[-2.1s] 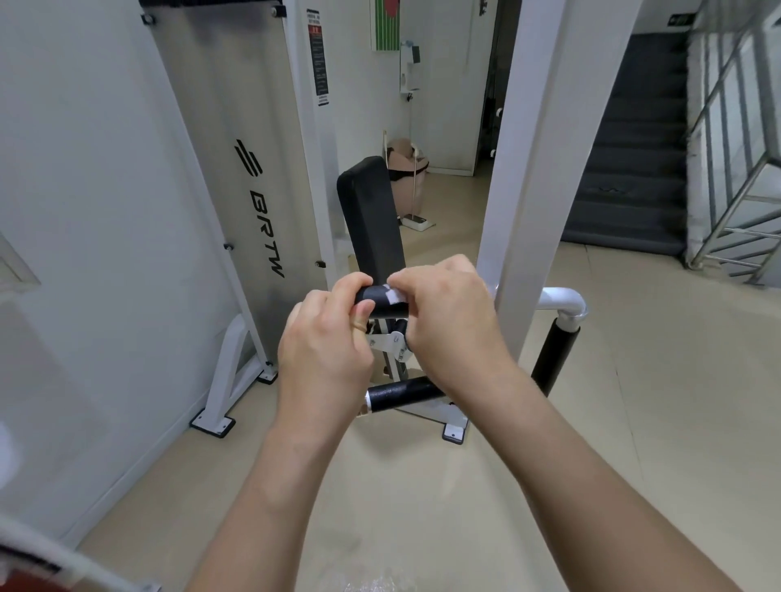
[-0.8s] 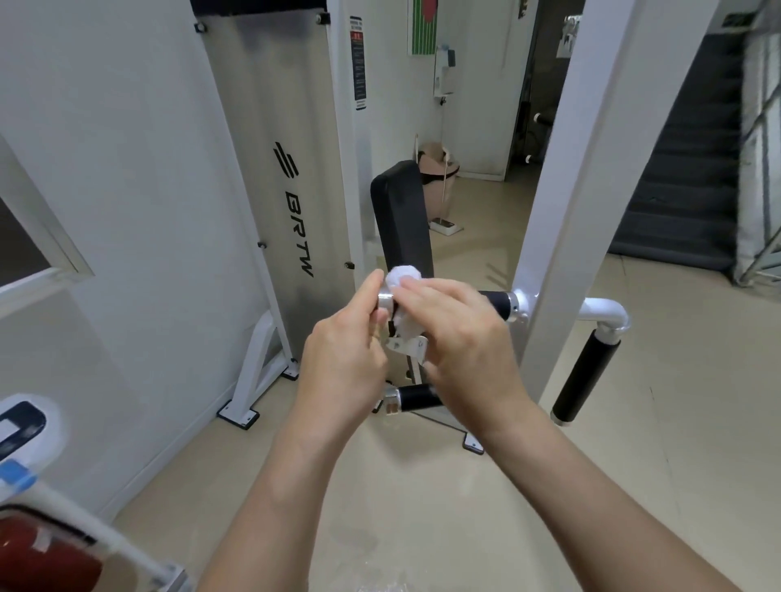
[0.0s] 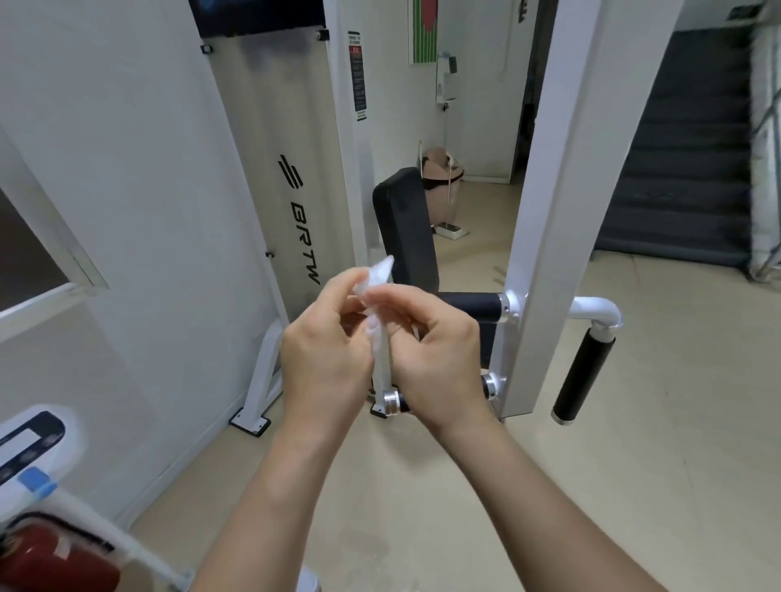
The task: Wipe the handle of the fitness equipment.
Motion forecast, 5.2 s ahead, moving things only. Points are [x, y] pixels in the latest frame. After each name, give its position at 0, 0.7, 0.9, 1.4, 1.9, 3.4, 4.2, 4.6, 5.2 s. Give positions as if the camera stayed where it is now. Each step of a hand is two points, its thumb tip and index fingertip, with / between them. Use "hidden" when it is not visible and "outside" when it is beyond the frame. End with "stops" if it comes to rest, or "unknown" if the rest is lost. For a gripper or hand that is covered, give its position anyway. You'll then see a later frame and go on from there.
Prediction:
white cleaning wipe: [377, 287] [397, 354] [399, 345] [450, 328] [509, 327] [475, 451] [425, 439] [396, 393] [407, 387]
left hand: [375, 310]/[376, 270] [370, 358]/[388, 321] [387, 317]/[404, 292] [379, 305]/[389, 281] [382, 307]/[390, 282] [495, 472]/[493, 467] [379, 414]/[387, 393] [393, 410]/[401, 394] [396, 415]/[406, 391]
right hand: [385, 311]/[368, 287] [391, 365]/[385, 359] [375, 350]/[375, 337] [434, 329]/[446, 316] [500, 333]/[509, 320] [485, 455]/[472, 448] [430, 415]/[424, 423] [412, 413]/[406, 401] [415, 412]/[411, 398]

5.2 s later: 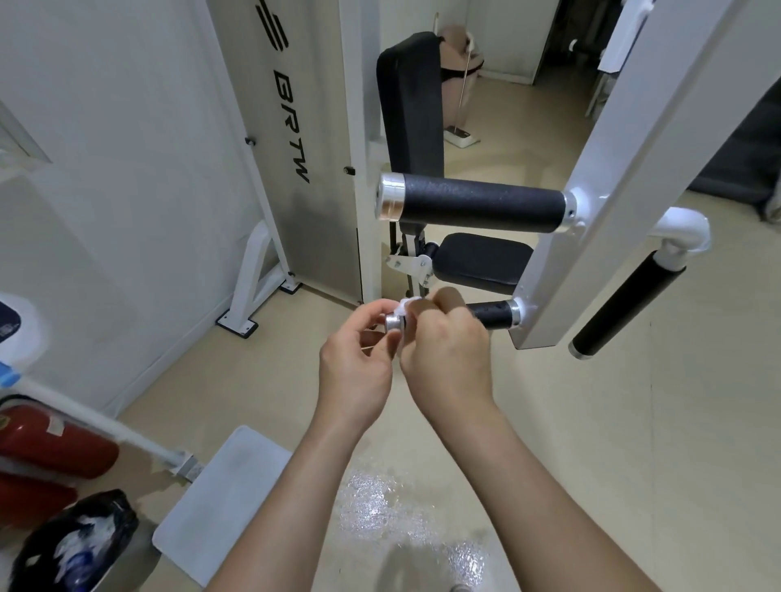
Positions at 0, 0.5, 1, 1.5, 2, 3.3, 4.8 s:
white cleaning wipe: [406, 304] [413, 318] [428, 323] [435, 307] [447, 305] [502, 300] [473, 330]
left hand: [391, 334]/[405, 308] [404, 341]/[423, 293] [433, 306]/[419, 328] [427, 327]/[423, 306] [422, 321]/[435, 302] [477, 309]/[485, 316] [478, 321]/[473, 305]
right hand: [413, 333]/[410, 317] [422, 324]/[406, 308] [468, 343]/[457, 327] [483, 359]/[479, 316] [539, 326]/[547, 307] [524, 314]/[561, 294] [536, 325]/[548, 282]

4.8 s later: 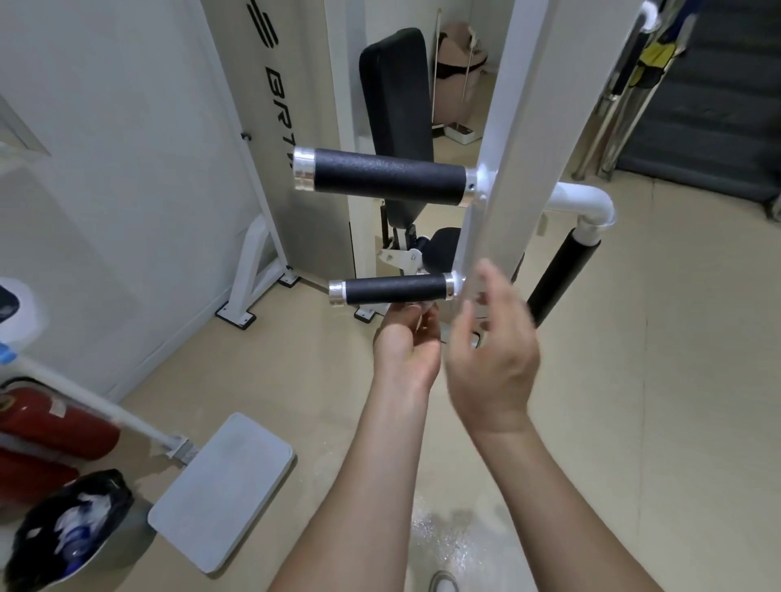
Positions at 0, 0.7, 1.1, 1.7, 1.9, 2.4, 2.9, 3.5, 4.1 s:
white cleaning wipe: [423, 312] [369, 315] [318, 327] [402, 372] [521, 399] outside outside [768, 110] [747, 65]
left hand: [429, 304]/[424, 289] [375, 320]/[368, 308] [325, 342]/[317, 317] [391, 383]/[397, 358] [488, 426]/[527, 402] outside outside [729, 100]/[741, 99] [736, 59]/[735, 61]
right hand: [470, 304]/[480, 264] [445, 325]/[427, 274] [440, 315]/[424, 269] [419, 349]/[398, 347] [540, 347]/[533, 352] outside outside outside [748, 60]/[749, 57]

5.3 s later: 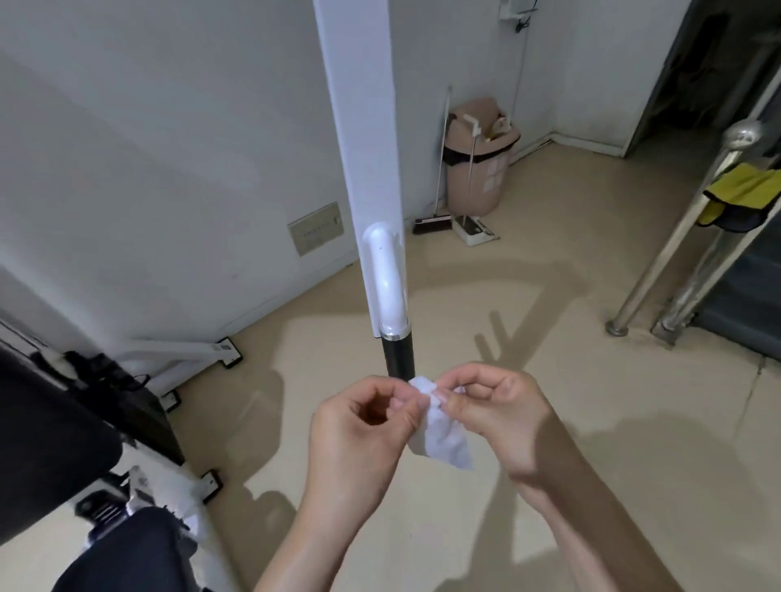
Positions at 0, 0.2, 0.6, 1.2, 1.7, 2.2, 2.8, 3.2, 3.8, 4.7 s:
white cleaning wipe: [441, 425] [427, 379] [412, 354] [393, 347] [396, 351] [409, 340] [414, 337] [393, 336] [388, 343] [381, 346]
left hand: [425, 397]/[421, 404] [427, 384]/[441, 379] [396, 359]/[386, 331] [375, 350]/[377, 350] [380, 349]/[383, 336] [389, 341]/[387, 327] [416, 338]/[405, 350] [394, 346]/[403, 350] [393, 356]/[395, 362] [393, 344]/[369, 325]
right hand: [432, 394]/[434, 400] [430, 391]/[415, 367] [423, 343]/[424, 328] [407, 342]/[399, 329] [412, 343]/[409, 327] [423, 331]/[417, 327] [413, 311]/[383, 251] [390, 299]/[353, 272] [383, 303]/[348, 275] [395, 334]/[394, 290]

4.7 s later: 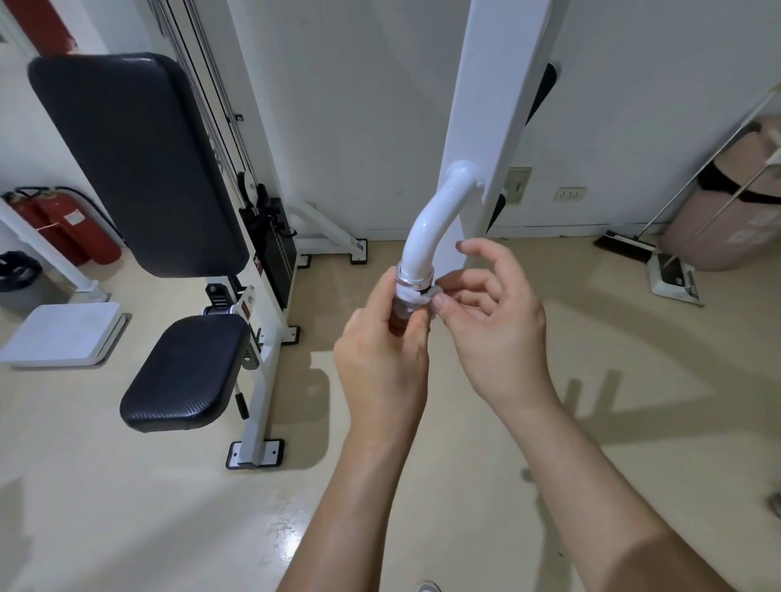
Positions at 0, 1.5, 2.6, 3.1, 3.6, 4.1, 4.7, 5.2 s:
white cleaning wipe: [414, 297] [427, 341] [433, 342] [419, 361] [411, 372] [399, 366] [420, 379] [415, 383]
left hand: [426, 303]/[416, 270] [441, 341]/[445, 328] [452, 335]/[446, 335] [432, 367]/[437, 352] [400, 375]/[402, 336] [401, 383]/[416, 381] [406, 375]/[423, 368] [413, 374]/[417, 381]
right hand: [437, 296]/[458, 249] [445, 342]/[445, 343] [465, 361]/[456, 321] [459, 332]/[436, 306] [448, 339]/[425, 305] [443, 341]/[418, 320] [430, 333]/[418, 318] [417, 321]/[408, 305]

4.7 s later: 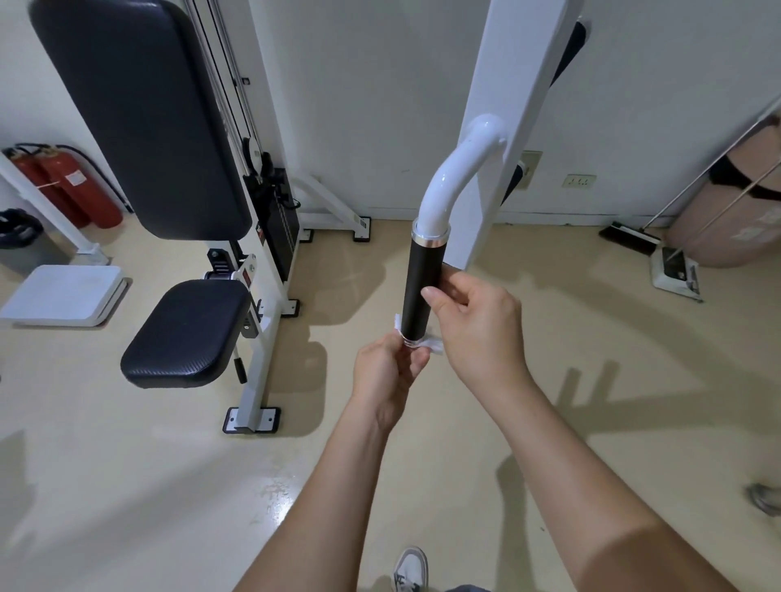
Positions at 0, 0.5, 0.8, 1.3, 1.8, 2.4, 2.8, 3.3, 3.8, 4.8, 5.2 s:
white cleaning wipe: [417, 342] [412, 344] [421, 325] [492, 301] [639, 294] [669, 236] [629, 231] [572, 217] [480, 193] [466, 195] [454, 194]
left hand: [404, 338]/[421, 332] [411, 337]/[415, 341] [414, 285]/[440, 313] [473, 287]/[463, 328] [662, 268]/[609, 295] [674, 242]/[705, 219] [615, 223]/[624, 218] [568, 226]/[579, 211] [514, 196]/[509, 189] [499, 195]/[490, 172] [483, 244]/[467, 201]
right hand: [431, 290]/[420, 275] [418, 278]/[410, 262] [418, 260]/[413, 273] [561, 258]/[538, 263] [674, 268]/[642, 288] [653, 205]/[639, 206] [621, 231]/[633, 263] [569, 211]/[566, 205] [495, 210]/[474, 197] [480, 215]/[470, 197] [470, 216]/[457, 198]

